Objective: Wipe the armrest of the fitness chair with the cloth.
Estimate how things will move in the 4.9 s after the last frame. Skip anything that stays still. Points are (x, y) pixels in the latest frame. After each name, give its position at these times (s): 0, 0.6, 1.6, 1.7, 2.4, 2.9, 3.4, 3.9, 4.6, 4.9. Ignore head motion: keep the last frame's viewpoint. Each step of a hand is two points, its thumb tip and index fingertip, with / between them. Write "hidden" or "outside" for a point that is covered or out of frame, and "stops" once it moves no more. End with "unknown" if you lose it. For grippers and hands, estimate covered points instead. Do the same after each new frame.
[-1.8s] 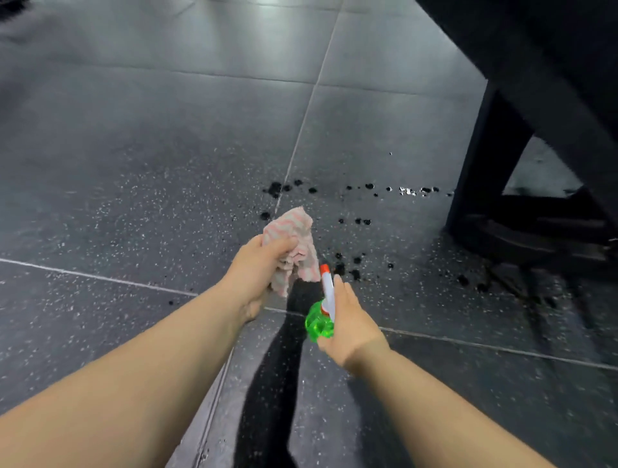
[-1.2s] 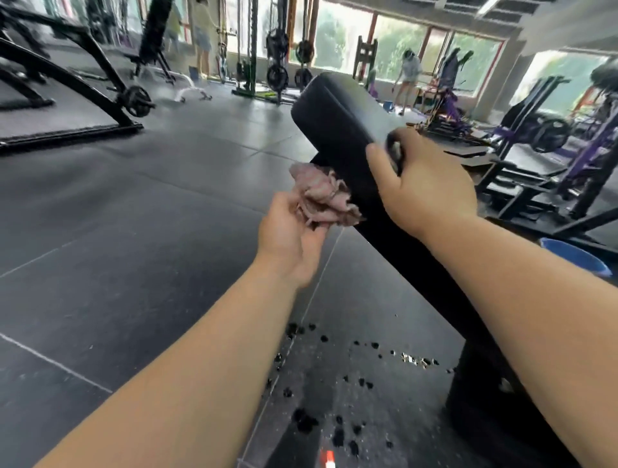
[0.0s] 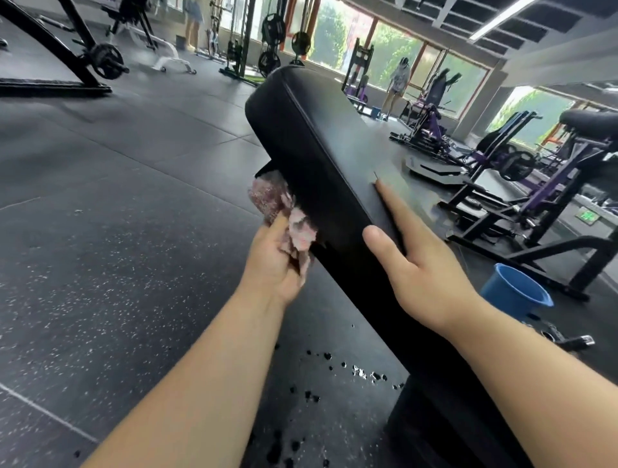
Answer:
pink and white striped cloth: (287, 217) (379, 338) (414, 374) (413, 371) (361, 324) (387, 347) (416, 372) (428, 405) (510, 456) outside
left hand: (302, 204)/(309, 204) (379, 321)/(399, 333) (413, 373)/(428, 382) (419, 381)/(425, 386) (384, 334)/(384, 324) (402, 361)/(403, 355) (424, 389)/(432, 385) (433, 416)/(432, 401) (532, 402)/(543, 395) (538, 408)/(530, 394)
right hand: (363, 216)/(373, 170) (447, 326)/(452, 273) (448, 327)/(453, 275) (450, 328)/(454, 276) (447, 329)/(454, 276) (447, 324)/(458, 287) (532, 415)/(531, 388) (478, 462)/(443, 432) (486, 431)/(495, 440) (505, 457)/(500, 463)

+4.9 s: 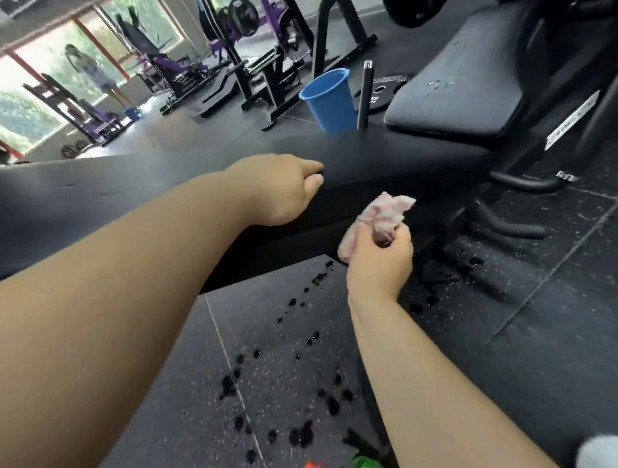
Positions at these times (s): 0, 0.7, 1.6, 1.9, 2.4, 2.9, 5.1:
pink and white striped cloth: (379, 220) (411, 224) (395, 238) (406, 235) (452, 203) (411, 211) (380, 249)
left hand: (319, 171)/(321, 164) (350, 168)/(360, 168) (356, 166)/(360, 167) (374, 168)/(366, 172) (409, 159)/(410, 150) (415, 155)/(415, 148) (424, 147)/(421, 154)
right hand: (364, 220)/(370, 227) (405, 213)/(402, 220) (398, 232)/(406, 240) (426, 223)/(418, 216) (424, 214)/(438, 211) (402, 215)/(418, 195) (393, 231)/(374, 227)

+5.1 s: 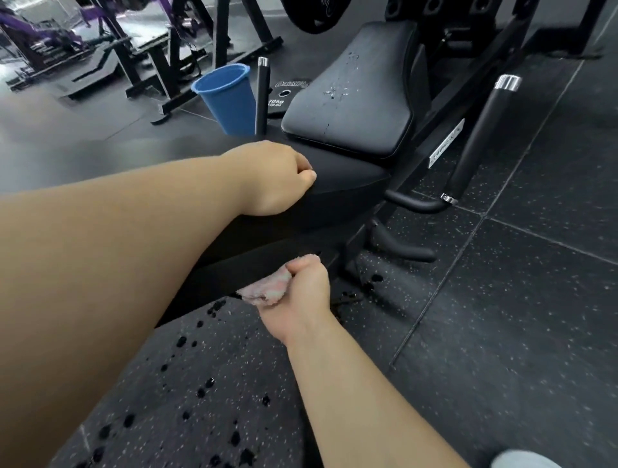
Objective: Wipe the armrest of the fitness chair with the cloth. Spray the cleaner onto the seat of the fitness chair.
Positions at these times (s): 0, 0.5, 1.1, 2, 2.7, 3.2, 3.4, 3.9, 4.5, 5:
pink and white striped cloth: (270, 287) (297, 269) (316, 246) (250, 447) (202, 457) (371, 336) (353, 141) (266, 29) (272, 83) (260, 77)
green spray bottle: hidden hidden hidden outside outside outside (458, 378) (393, 57) (358, 94) (367, 110)
left hand: (312, 165)/(312, 172) (290, 181)/(287, 174) (294, 182)/(288, 180) outside/(263, 404) outside/(209, 440) (361, 357)/(378, 303) (337, 152)/(363, 132) (254, 30)/(269, 36) (270, 79)/(280, 83) (260, 70)/(268, 74)
right hand: (284, 264)/(264, 258) (309, 264)/(314, 274) (299, 261)/(306, 253) (248, 427)/(246, 417) outside (349, 409)/(352, 420) (403, 301)/(432, 318) (348, 80)/(348, 82) (328, 105)/(332, 104) (343, 107)/(349, 126)

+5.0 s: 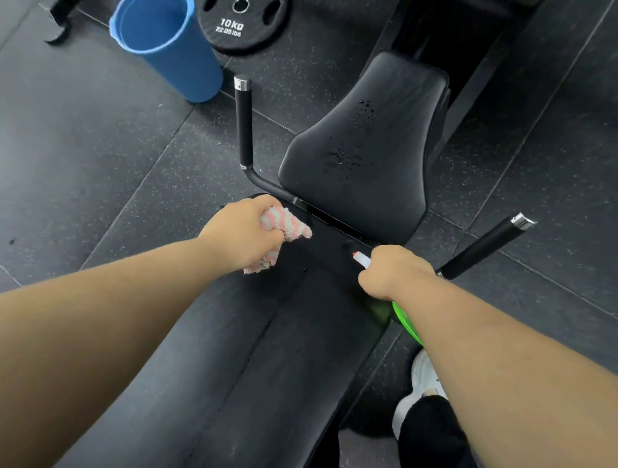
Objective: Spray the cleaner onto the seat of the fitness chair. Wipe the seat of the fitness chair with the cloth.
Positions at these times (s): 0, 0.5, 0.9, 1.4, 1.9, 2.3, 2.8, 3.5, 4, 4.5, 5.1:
pink and white striped cloth: (280, 230) (273, 224) (329, 240) (486, 306) (461, 319) (473, 300) (341, 242) (337, 234) (309, 211) (262, 189) (324, 220)
green spray bottle: (401, 311) (342, 220) (436, 316) (518, 335) (473, 323) (457, 317) stops
left hand: (280, 228)/(284, 213) (272, 224)/(275, 209) (324, 242)/(335, 224) (476, 302)/(492, 295) (453, 316)/(466, 314) (460, 297)/(477, 288) (295, 237)/(302, 207) (269, 234)/(265, 202) (271, 233)/(267, 201) (268, 231)/(264, 199) (266, 230)/(267, 207)
right hand: (371, 266)/(371, 263) (347, 220)/(343, 213) (407, 265)/(413, 259) (496, 324)/(509, 323) (467, 324)/(468, 315) (509, 322)/(496, 315) (341, 234)/(334, 241) (351, 245)/(340, 230) (319, 219)/(309, 204) (278, 193)/(264, 189) (345, 243)/(321, 204)

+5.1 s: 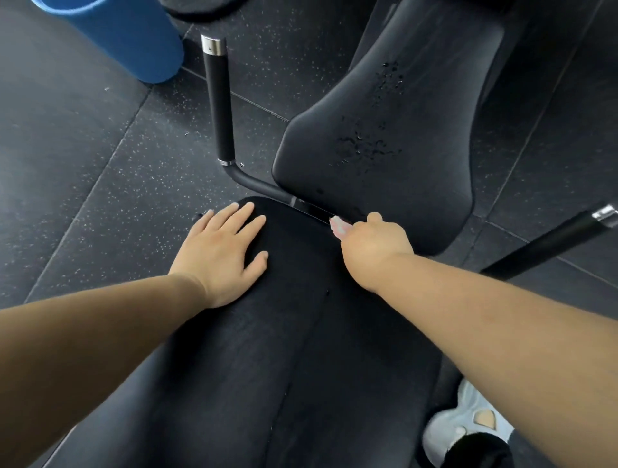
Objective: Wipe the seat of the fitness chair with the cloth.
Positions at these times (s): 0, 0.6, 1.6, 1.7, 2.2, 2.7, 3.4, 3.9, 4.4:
pink and white striped cloth: (340, 228) (253, 198) (354, 240) (366, 245) (407, 253) (315, 225) (294, 227) (256, 250) (400, 306)
left hand: (268, 251)/(262, 215) (264, 245)/(249, 205) (267, 248)/(248, 215) (268, 249)/(247, 218) (262, 249)/(248, 223) (261, 247)/(249, 221) (275, 260)/(266, 209) (256, 268)/(252, 262) (384, 315)/(383, 290)
right hand: (370, 256)/(334, 206) (260, 191)/(246, 190) (395, 261)/(343, 230) (405, 265)/(364, 241) (424, 263)/(409, 240) (346, 246)/(326, 220) (317, 225)/(307, 223) (273, 229)/(266, 221) (429, 188)/(400, 186)

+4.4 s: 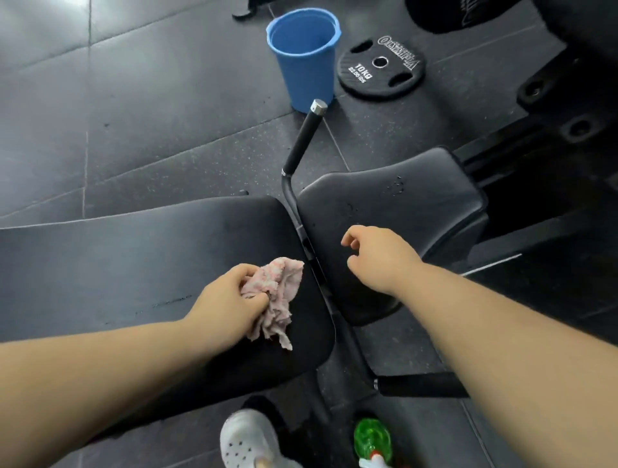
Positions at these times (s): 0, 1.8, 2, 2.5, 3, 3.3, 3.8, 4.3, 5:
pink and white striped cloth: (274, 297) (293, 222) (304, 221) (324, 266) (321, 286) (288, 299) (148, 317) outside (290, 255)
left hand: (262, 294)/(272, 280) (281, 212)/(281, 212) (304, 208)/(310, 210) (326, 272)/(322, 265) (309, 274)/(311, 270) (291, 281)/(282, 280) (62, 310)/(34, 288) outside (302, 275)/(299, 253)
right hand: (354, 255)/(342, 244) (355, 224)/(348, 215) (354, 225)/(348, 216) (353, 229)/(348, 221) (352, 233)/(350, 226) (311, 251)/(304, 242) (224, 273)/(214, 248) (225, 274)/(215, 250) (344, 245)/(335, 226)

